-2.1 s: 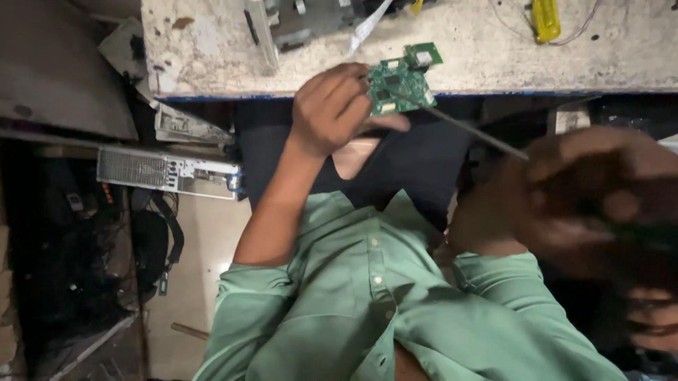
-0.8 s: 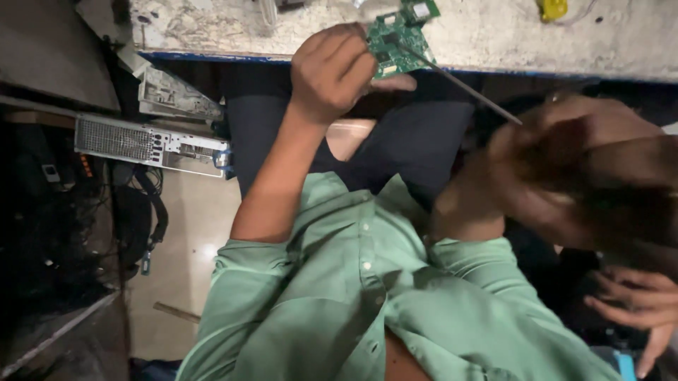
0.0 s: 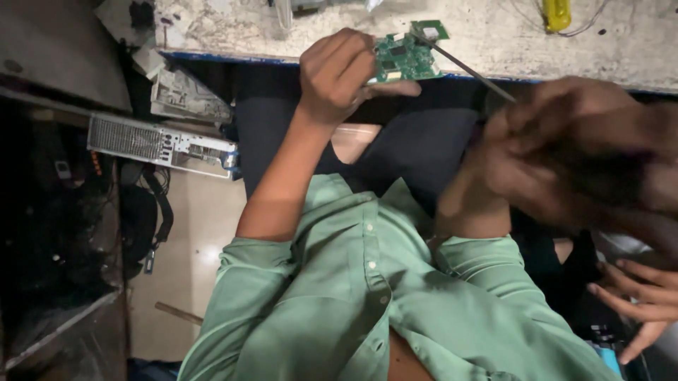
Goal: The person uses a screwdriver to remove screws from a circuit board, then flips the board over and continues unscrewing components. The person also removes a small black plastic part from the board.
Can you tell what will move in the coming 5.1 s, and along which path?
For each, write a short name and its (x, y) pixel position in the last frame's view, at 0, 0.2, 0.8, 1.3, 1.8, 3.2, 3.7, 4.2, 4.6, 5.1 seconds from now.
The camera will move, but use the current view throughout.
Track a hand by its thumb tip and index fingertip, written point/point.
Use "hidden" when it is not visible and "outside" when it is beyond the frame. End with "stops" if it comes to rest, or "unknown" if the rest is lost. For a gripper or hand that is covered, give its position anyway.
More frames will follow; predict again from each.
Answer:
green circuit board: (400, 57) (400, 58) (392, 58) (387, 59) (380, 54) (380, 60) (382, 59) (376, 62) stops
green-handled screwdriver: (521, 105) (562, 144) (551, 32) (484, 20) hidden outside stops
small black square plastic part: (397, 51) (397, 53) (393, 51) (392, 50) (391, 47) hidden (387, 51) (378, 54) (380, 55) hidden
left hand: (417, 85)/(361, 73) (416, 89)/(360, 75) (405, 88)/(370, 76) (387, 99)/(365, 25) (376, 102)/(345, 12) (378, 100)/(348, 13) (376, 103)/(346, 27) (378, 105)/(348, 37) (377, 108)/(349, 38) (376, 107)/(347, 48)
right hand: (547, 194)/(540, 152) (585, 258)/(579, 212) (564, 49)/(532, 34) (462, 18)/(466, 18) (414, 60)/(415, 40) (396, 57)/(387, 31) (419, 61)/(401, 45) (403, 61)/(388, 37) (384, 79)/(386, 51) (375, 70)/(387, 49)

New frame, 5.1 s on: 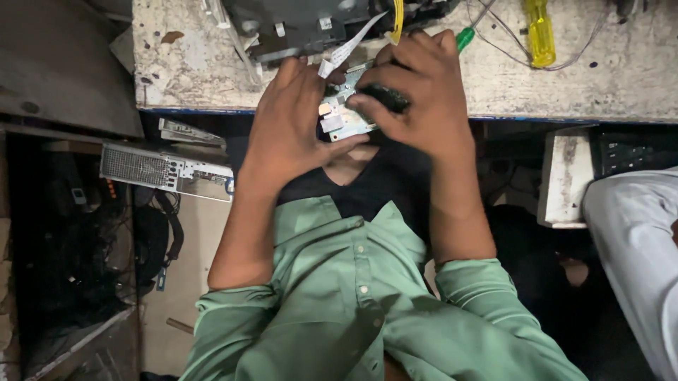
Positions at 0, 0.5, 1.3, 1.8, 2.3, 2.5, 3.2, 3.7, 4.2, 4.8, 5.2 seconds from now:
small black square plastic part: hidden hidden hidden (379, 90) (379, 91) (377, 90) (375, 90) (379, 93) (382, 97) (393, 75) (378, 83)
right hand: (360, 106)/(371, 86) (382, 88)/(397, 74) (369, 109)/(364, 86) (393, 96)/(396, 87) (395, 97)/(392, 83) (391, 92)/(389, 77) (381, 103)/(383, 81) (383, 98)/(393, 86) (394, 115)/(385, 81) (396, 83)/(398, 70) (388, 89)/(383, 77)

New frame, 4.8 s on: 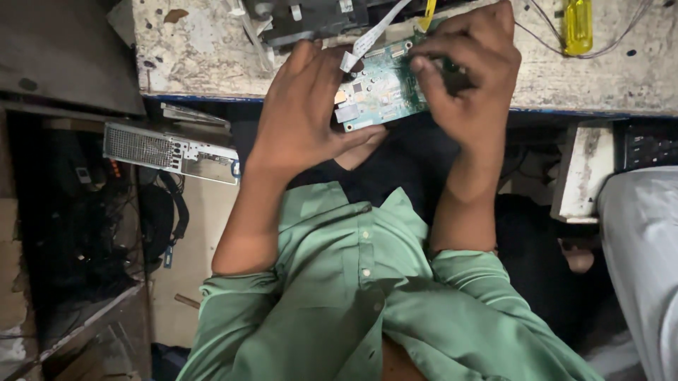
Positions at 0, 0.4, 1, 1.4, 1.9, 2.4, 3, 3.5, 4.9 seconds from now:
green circuit board: (381, 89) (381, 88) (381, 82) (382, 77) (383, 70) (382, 69) (383, 71) (382, 72) (388, 82)
small black square plastic part: (411, 59) (394, 68) hidden hidden hidden hidden hidden hidden (424, 48)
left hand: (376, 132)/(342, 58) (379, 130)/(342, 56) (381, 128)/(341, 56) (378, 122)/(344, 43) (375, 112)/(349, 46) (378, 112)/(342, 44) (379, 114)/(347, 41) (379, 113)/(350, 45) (385, 132)/(357, 53)
right hand: (414, 68)/(417, 54) (405, 74)/(401, 61) (411, 80)/(403, 68) (408, 81)/(401, 68) (407, 61)/(405, 49) (407, 66)/(401, 53) (406, 73)/(402, 61) (410, 67)/(406, 54) (425, 53)/(427, 45)

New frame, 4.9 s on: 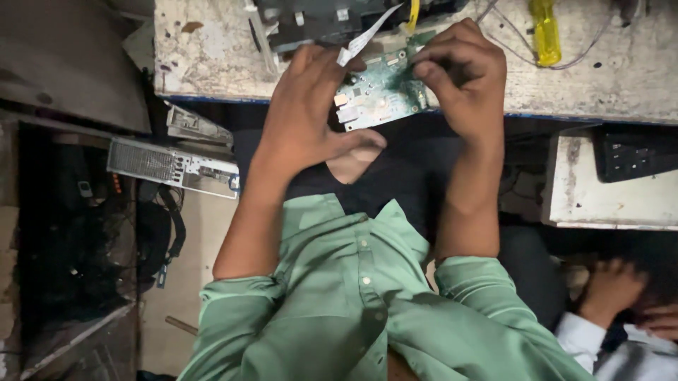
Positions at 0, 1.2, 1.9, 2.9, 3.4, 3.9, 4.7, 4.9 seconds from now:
small black square plastic part: (414, 64) (380, 86) (389, 88) (386, 88) (384, 91) (391, 91) (385, 84) (383, 80)
left hand: (379, 138)/(353, 65) (375, 85)/(374, 77) (379, 99)/(386, 76) (379, 98)/(374, 79) (374, 101)/(375, 87) (373, 100)/(377, 85) (378, 138)/(367, 64) (377, 139)/(369, 60)
right hand: (415, 68)/(416, 61) (383, 98)/(395, 82) (388, 95)/(399, 85) (387, 99)/(397, 85) (390, 100)/(394, 82) (397, 96)/(404, 79) (394, 88)/(394, 83) (395, 83)/(393, 74)

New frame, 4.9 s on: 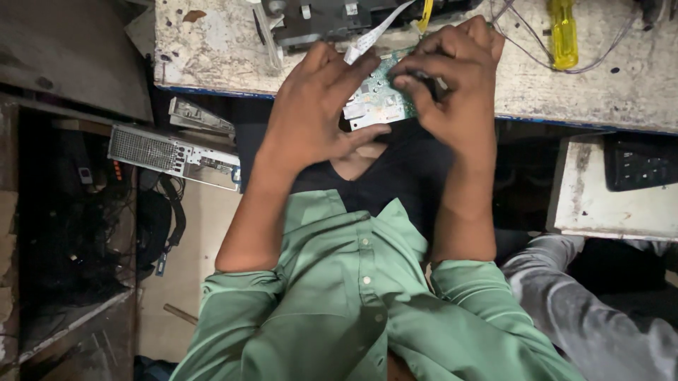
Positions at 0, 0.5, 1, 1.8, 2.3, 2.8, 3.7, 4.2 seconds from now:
green circuit board: (383, 91) (386, 92) (383, 91) (389, 99) hidden hidden (399, 76) (397, 79)
left hand: (382, 138)/(377, 56) (384, 139)/(370, 56) (385, 135)/(351, 48) (385, 140)/(371, 58) (375, 73)/(375, 52) (384, 150)/(384, 133) (369, 47)/(368, 28) (358, 53)/(362, 35)
right hand: (402, 81)/(401, 71) (411, 83)/(410, 75) (411, 119)/(401, 110) (419, 70)/(427, 60) (389, 57)/(394, 49) (470, 56)/(482, 53) (469, 44)/(479, 32) (458, 50)/(468, 29)

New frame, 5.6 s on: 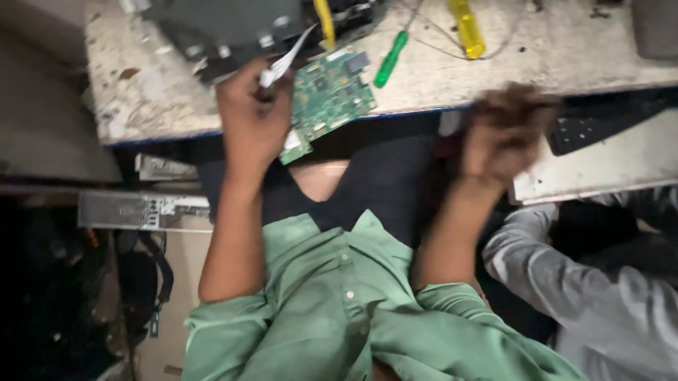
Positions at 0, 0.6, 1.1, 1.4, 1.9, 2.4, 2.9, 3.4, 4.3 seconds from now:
green circuit board: (328, 93) (333, 92) (334, 93) (334, 91) (334, 91) (334, 91) (335, 92) (340, 104) (338, 97)
green-handled screwdriver: (403, 37) (403, 37) (403, 37) (403, 37) (403, 37) (403, 37) (398, 36) (511, 29) (412, 88)
left hand: (288, 74)/(287, 71) (291, 72)/(293, 64) (294, 70)/(294, 64) (295, 69)/(297, 58) (295, 67)/(294, 59) (298, 68)/(292, 76) (301, 62)/(299, 63) (318, 68)/(311, 59) (308, 68)/(297, 61)
right hand: (548, 117)/(548, 100) (631, 127)/(607, 123) (611, 121)/(603, 115) (613, 125)/(589, 123) (613, 126)/(588, 126) (480, 74)/(480, 71) (403, 57)/(396, 40) (495, 30)/(524, 26) (372, 110)/(380, 68)

